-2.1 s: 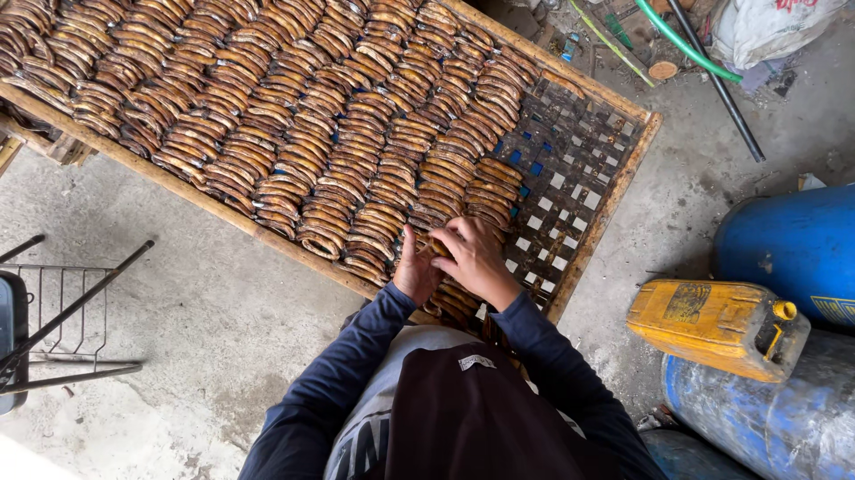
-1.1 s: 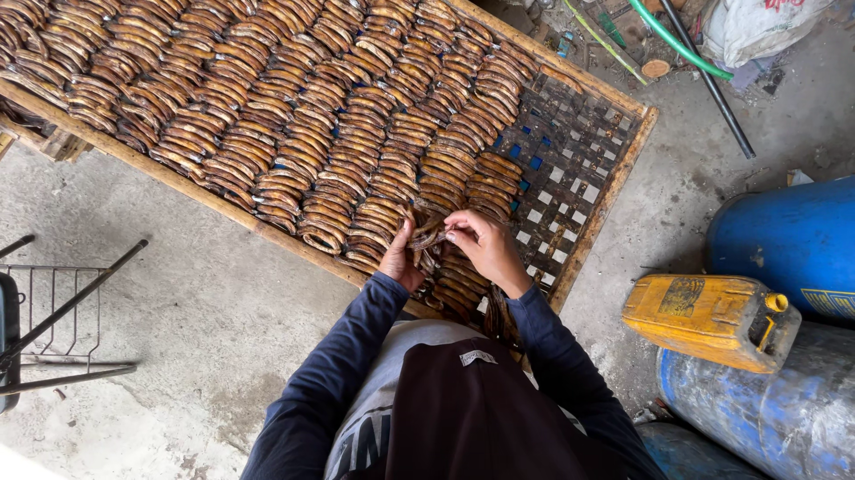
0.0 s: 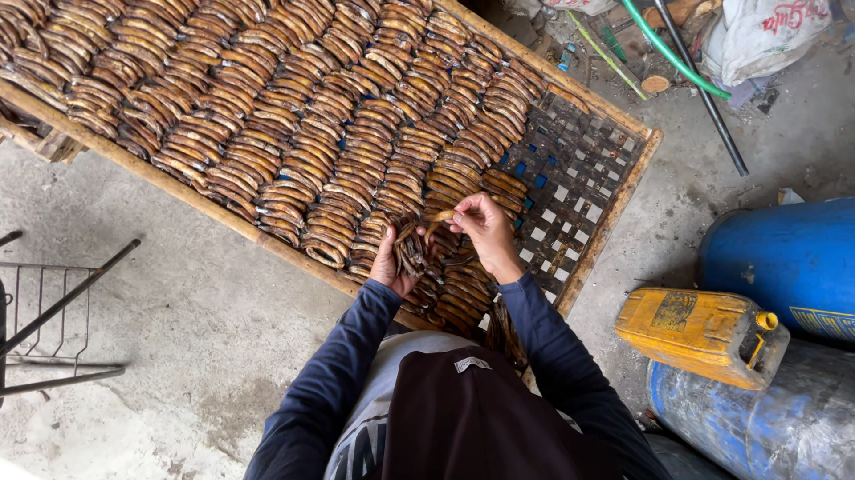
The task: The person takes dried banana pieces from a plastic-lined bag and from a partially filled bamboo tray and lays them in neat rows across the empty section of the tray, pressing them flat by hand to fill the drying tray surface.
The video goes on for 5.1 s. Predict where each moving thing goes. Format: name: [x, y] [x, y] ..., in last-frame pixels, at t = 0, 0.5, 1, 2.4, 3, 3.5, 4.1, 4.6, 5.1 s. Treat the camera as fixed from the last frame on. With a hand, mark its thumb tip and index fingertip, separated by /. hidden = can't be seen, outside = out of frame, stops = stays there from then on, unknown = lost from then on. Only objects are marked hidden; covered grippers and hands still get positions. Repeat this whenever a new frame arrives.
bunch of dried banana pieces: [412, 251] [411, 256] [413, 264] [395, 261] [418, 267] [420, 267] [419, 263] [430, 255] [430, 262]
dried banana piece: [440, 219] [506, 167] [517, 175] [507, 169] hidden hidden hidden hidden hidden
dried banana piece: hidden hidden hidden hidden [437, 248] [505, 211] [519, 153] [525, 156] [532, 160]
left hand: [389, 227]/[417, 225] [393, 234]/[412, 230] [394, 240]/[416, 238] [374, 241]/[394, 238] [395, 239]/[421, 233] [400, 240]/[423, 236] [398, 234]/[422, 233] [394, 229]/[433, 225] [400, 234]/[439, 241]
right hand: [455, 214]/[459, 208] [522, 162]/[522, 157] [534, 180]/[536, 176] [523, 155]/[529, 156] [454, 259]/[450, 246] [522, 202]/[511, 196] [529, 153]/[528, 147] [513, 165]/[516, 145] [448, 254]/[449, 243]

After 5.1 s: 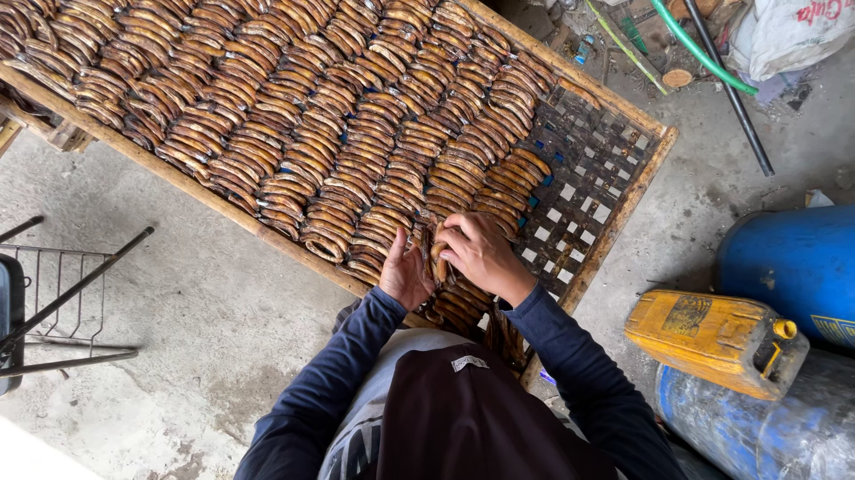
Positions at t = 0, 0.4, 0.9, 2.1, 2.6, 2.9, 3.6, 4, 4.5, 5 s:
dried banana piece: [440, 260] [443, 244] [530, 124] [547, 150] [545, 150] [540, 148] [540, 148] hidden hidden hidden
dried banana piece: hidden hidden hidden hidden hidden hidden hidden [530, 145] [541, 129] [550, 136]
left hand: [396, 231]/[439, 238] [411, 229]/[435, 225] [398, 230]/[420, 225] [405, 232]/[422, 229] [406, 235]/[427, 232] [389, 228]/[430, 225] [414, 238]/[456, 249] [442, 250]/[453, 243] [436, 250]/[442, 243] [431, 243]/[446, 239]
right hand: [442, 254]/[443, 242] [458, 247]/[458, 239] [534, 123]/[531, 117] [558, 152]/[556, 142] [559, 149]/[557, 144] [542, 158]/[541, 149] [455, 283]/[448, 279] [530, 159]/[529, 152] [539, 135]/[544, 129] [551, 145]/[550, 131]

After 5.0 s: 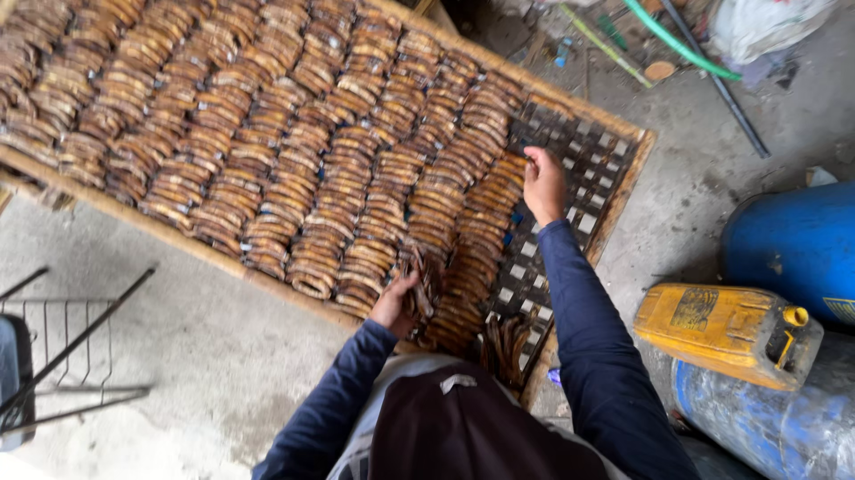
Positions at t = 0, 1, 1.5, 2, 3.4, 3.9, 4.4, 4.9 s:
dried banana piece: hidden [477, 200] [521, 148] [518, 152] hidden hidden hidden hidden
dried banana piece: hidden hidden hidden hidden [469, 163] [526, 141] stops
left hand: [414, 274]/[430, 267] [393, 259]/[435, 257] [387, 255]/[416, 258] [392, 258]/[420, 261] [417, 275]/[427, 265] [412, 270]/[420, 262] [410, 267]/[428, 258] [401, 262]/[431, 258]
right hand: [525, 164]/[522, 150] [487, 206]/[484, 200] [527, 146]/[531, 139] [533, 146]/[526, 142] [487, 160]/[485, 153] [541, 139]/[541, 135] [542, 145]/[537, 138] [424, 291]/[438, 260]

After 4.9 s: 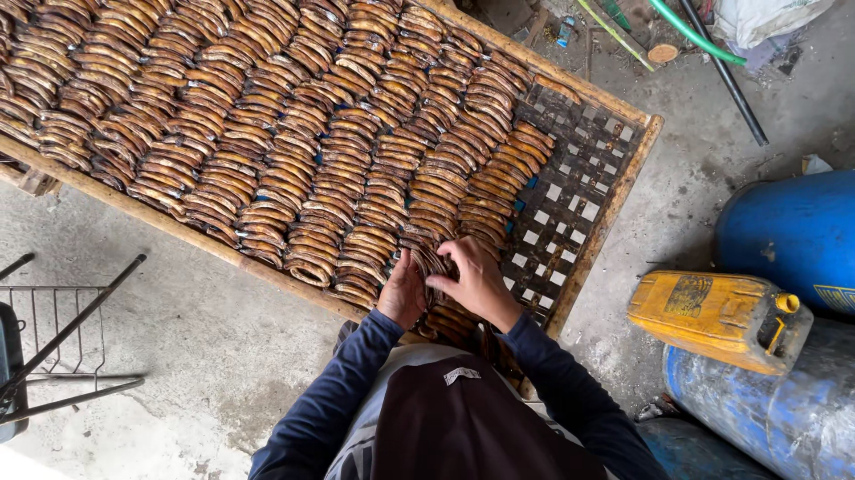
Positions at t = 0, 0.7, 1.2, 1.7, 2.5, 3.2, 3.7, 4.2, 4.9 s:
bunch of dried banana pieces: [427, 264] [440, 280] [418, 252] [413, 264] [419, 266] [423, 263] [419, 264] [420, 261] [408, 255]
dried banana piece: hidden [435, 260] [474, 159] [533, 118] [526, 120] [536, 128] [536, 128] [536, 128] hidden
dried banana piece: hidden hidden hidden hidden hidden hidden [422, 272] [493, 202] [537, 111]
left hand: [403, 251]/[433, 246] [441, 273]/[447, 255] [416, 253]/[421, 240] [411, 257]/[416, 245] [415, 264]/[422, 252] [386, 245]/[422, 243] [386, 247]/[426, 241] [400, 245]/[429, 237] [388, 241]/[416, 235]
right hand: [427, 280]/[442, 249] [443, 254]/[442, 247] [492, 154]/[490, 150] [558, 114]/[557, 108] [533, 134]/[526, 120] [470, 214]/[466, 201] [430, 280]/[439, 272] [496, 205]/[495, 194] [539, 111]/[545, 102]

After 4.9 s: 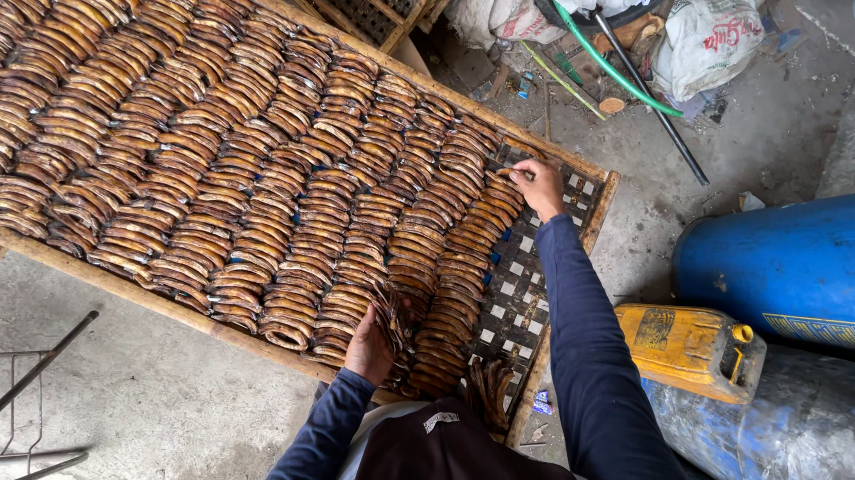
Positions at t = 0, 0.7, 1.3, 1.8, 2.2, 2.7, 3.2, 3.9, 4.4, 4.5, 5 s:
bunch of dried banana pieces: [390, 317] [392, 320] [410, 312] [409, 328] [400, 324] [394, 314] [384, 310] [379, 316] [378, 319] [380, 320] [381, 326]
dried banana piece: hidden hidden hidden hidden [424, 320] [404, 289] [423, 316] [497, 172] [509, 166] [511, 165] [502, 164]
left hand: [370, 304]/[397, 295] [372, 304]/[398, 297] [381, 304]/[411, 295] [417, 335]/[415, 311] [404, 324]/[402, 312] [388, 309]/[389, 295] [379, 296]/[377, 287] [355, 302]/[368, 295] [355, 301]/[370, 296] [359, 301]/[374, 296] [360, 308]/[377, 303]
right hand: [510, 172]/[515, 164] [526, 175]/[512, 157] [439, 309]/[439, 300] [429, 318]/[433, 312] [434, 316]/[434, 308] [406, 300]/[407, 282] [426, 323]/[425, 315] [499, 170]/[502, 163] [521, 161]/[522, 155] [526, 163]/[528, 158] [503, 157]/[504, 149]

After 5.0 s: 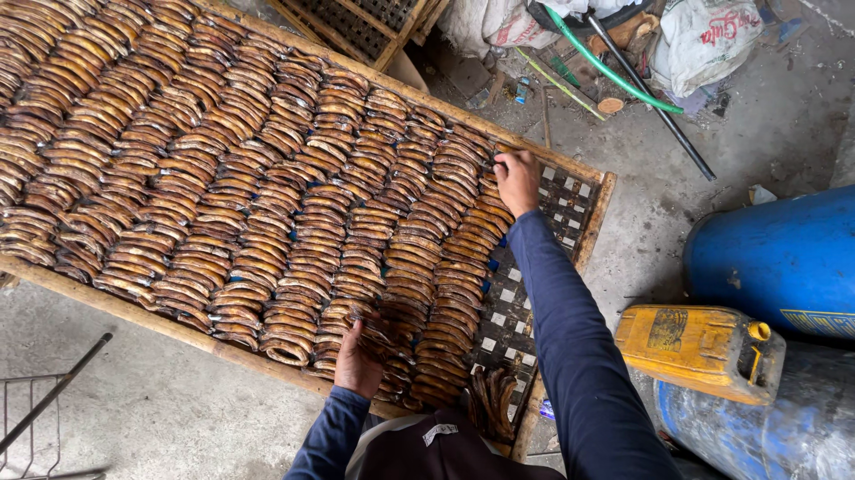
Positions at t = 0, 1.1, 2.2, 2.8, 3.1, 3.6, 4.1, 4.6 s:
bunch of dried banana pieces: [379, 339] [376, 344] [427, 323] [489, 361] [485, 381] stops
small bunch of dried banana pieces: hidden hidden hidden hidden [541, 374] [529, 366] [469, 330] [442, 253]
dried banana piece: hidden hidden hidden hidden hidden hidden [494, 343] [477, 267]
left hand: [357, 322]/[374, 316] [350, 325]/[371, 318] [409, 330]/[432, 319] [513, 372]/[516, 362] [524, 369]/[506, 338] [522, 370]/[527, 361] [478, 337]/[482, 327] [458, 268]/[461, 263]
right hand: [494, 165]/[496, 157] [491, 164]/[487, 161] [443, 360]/[452, 334] [519, 379]/[524, 362] [551, 384]/[547, 366] [533, 381]/[530, 368] [498, 354]/[511, 338] [495, 272]/[490, 263]

